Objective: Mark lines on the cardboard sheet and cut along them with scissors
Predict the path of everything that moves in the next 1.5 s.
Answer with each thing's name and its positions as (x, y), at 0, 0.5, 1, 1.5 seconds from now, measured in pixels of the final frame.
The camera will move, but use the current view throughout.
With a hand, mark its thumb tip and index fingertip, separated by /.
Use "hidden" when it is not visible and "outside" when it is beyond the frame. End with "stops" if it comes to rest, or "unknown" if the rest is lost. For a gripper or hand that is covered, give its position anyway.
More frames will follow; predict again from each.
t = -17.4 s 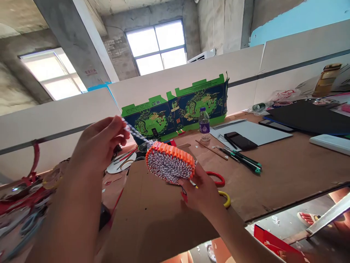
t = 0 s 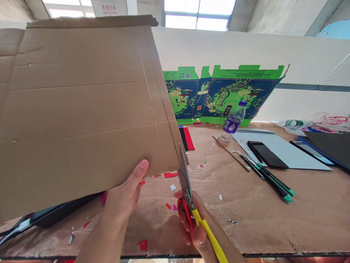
large brown cardboard sheet: (87, 113) (88, 106) (88, 108) (87, 105)
left hand: (145, 158)/(126, 141) (146, 160)/(118, 137) stops
right hand: (195, 228)/(172, 198) (202, 229)/(172, 197) (191, 209)/(171, 199) (205, 234)/(172, 200)

